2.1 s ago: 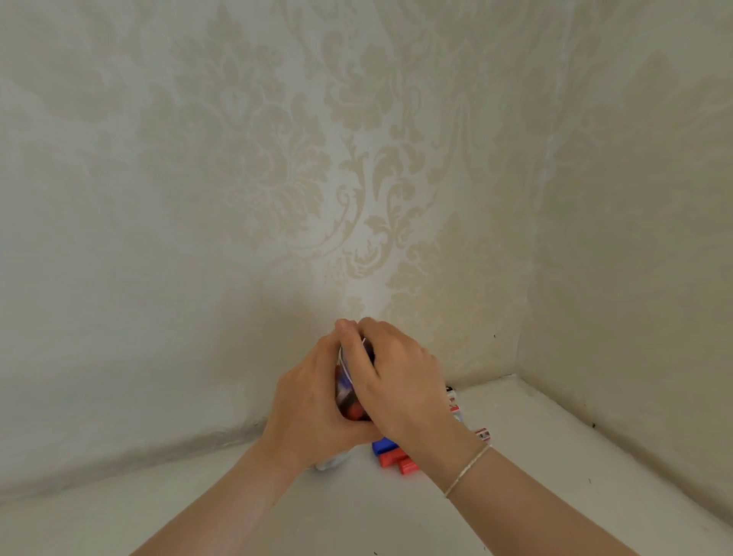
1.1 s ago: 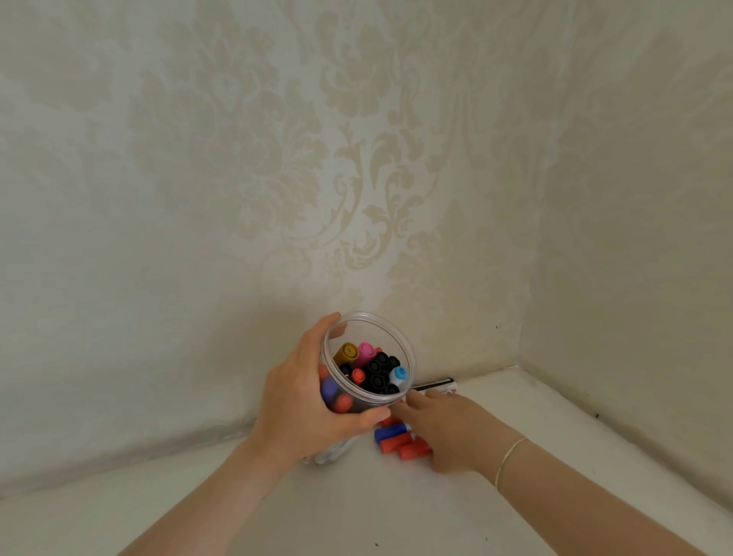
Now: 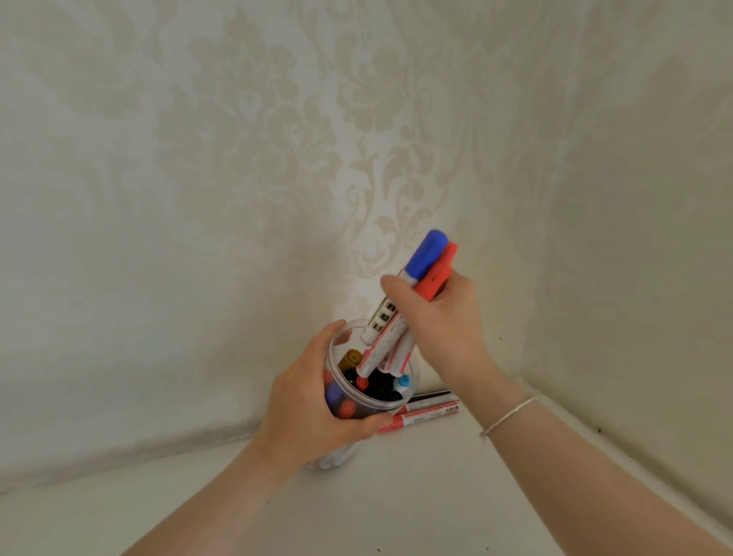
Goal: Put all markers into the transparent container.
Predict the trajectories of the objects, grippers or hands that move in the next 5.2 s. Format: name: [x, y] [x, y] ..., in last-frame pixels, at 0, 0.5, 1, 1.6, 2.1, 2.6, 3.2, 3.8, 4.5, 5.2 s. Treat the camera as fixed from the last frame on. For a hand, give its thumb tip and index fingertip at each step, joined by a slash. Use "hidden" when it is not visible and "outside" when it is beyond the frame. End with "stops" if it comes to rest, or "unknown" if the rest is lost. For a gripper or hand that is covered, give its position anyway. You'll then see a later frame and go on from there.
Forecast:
bunch of blue and red markers: [407, 305] [376, 310] [385, 319] [371, 334] [356, 323] [411, 292] [357, 330] [352, 342] [345, 350] [349, 352]
pair of red-capped markers: [421, 414] [421, 414] [421, 414] [421, 414] [421, 414] [421, 414] [421, 414] [421, 414] [415, 415] [459, 325]
right hand: [386, 279]/[413, 294] [357, 294]/[371, 300] [385, 296]/[412, 288] [375, 297]/[383, 293] [343, 302]/[361, 341] [420, 254]/[427, 304] [364, 305]/[387, 299] [358, 340]/[364, 346] [427, 422]/[399, 396] [439, 304]/[449, 294]

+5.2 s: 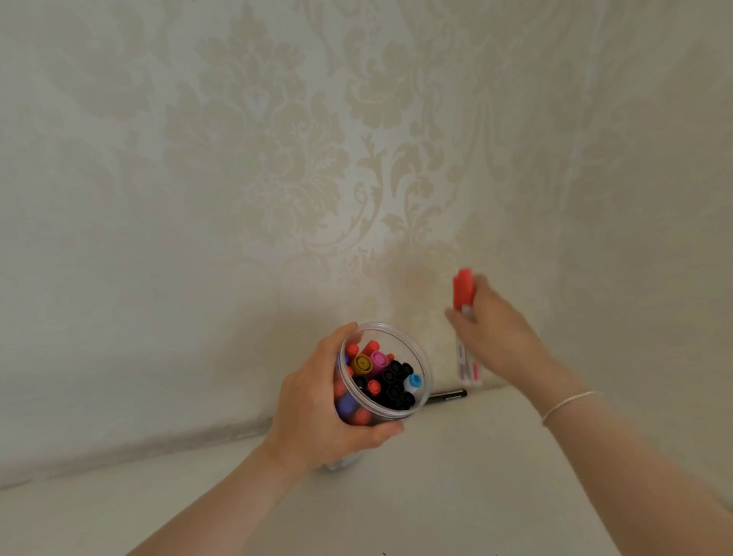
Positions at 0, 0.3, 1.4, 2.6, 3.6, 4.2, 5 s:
pair of red-capped markers: [467, 327] [429, 275] [399, 332] [394, 338] [424, 301] [402, 312] [367, 325]
left hand: [403, 427]/[362, 323] [408, 427]/[366, 322] [406, 424]/[361, 323] [416, 421]/[370, 321] [399, 410]/[351, 315] [393, 412]/[345, 317] [406, 420]/[364, 319]
right hand: [448, 304]/[459, 294] [415, 249]/[429, 245] [394, 319]/[398, 318] [385, 331]/[385, 338] [412, 285]/[403, 315] [385, 304]/[407, 318] [362, 326]/[377, 308]

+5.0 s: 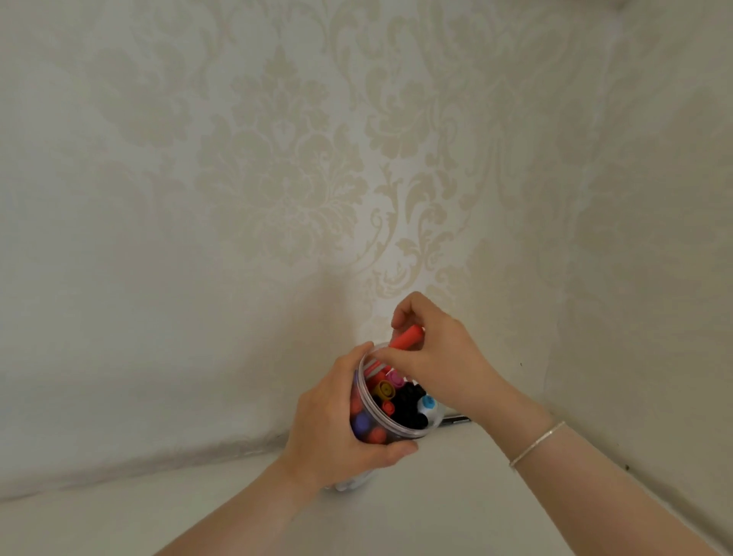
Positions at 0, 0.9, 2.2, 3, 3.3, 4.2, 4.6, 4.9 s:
transparent plastic jar: [380, 417] [381, 418] [381, 415] [373, 418] [365, 428] [344, 451] [344, 450] [344, 441]
pair of red-capped markers: [391, 351] [383, 370] hidden hidden hidden hidden hidden hidden
slim black marker: [451, 421] hidden [470, 318] [422, 343] [410, 352] [308, 395] [318, 393] [322, 388]
left hand: [418, 444]/[378, 340] [419, 446]/[381, 345] [414, 443]/[378, 345] [407, 451]/[365, 347] [393, 479]/[363, 352] [373, 520]/[354, 368] [373, 518]/[350, 364] [374, 508]/[351, 359]
right hand: [377, 348]/[392, 331] [394, 368]/[377, 358] [472, 304]/[481, 261] [425, 339]/[439, 308] [417, 343]/[432, 309] [346, 393]/[345, 376] [349, 389]/[362, 398] [354, 393]/[358, 409]

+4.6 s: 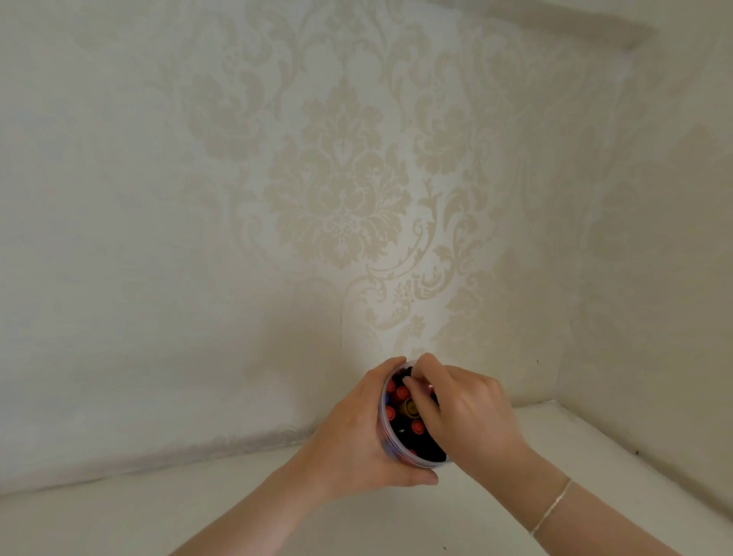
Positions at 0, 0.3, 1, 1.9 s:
transparent plastic jar: [409, 428] [407, 421] [417, 412] [498, 449]
left hand: [440, 483]/[407, 354] [439, 475]/[407, 351] [441, 467]/[407, 349] [533, 441]/[484, 365]
right hand: [414, 374]/[421, 383] [413, 379]/[413, 394] [452, 365]/[428, 372] [536, 375]/[506, 374]

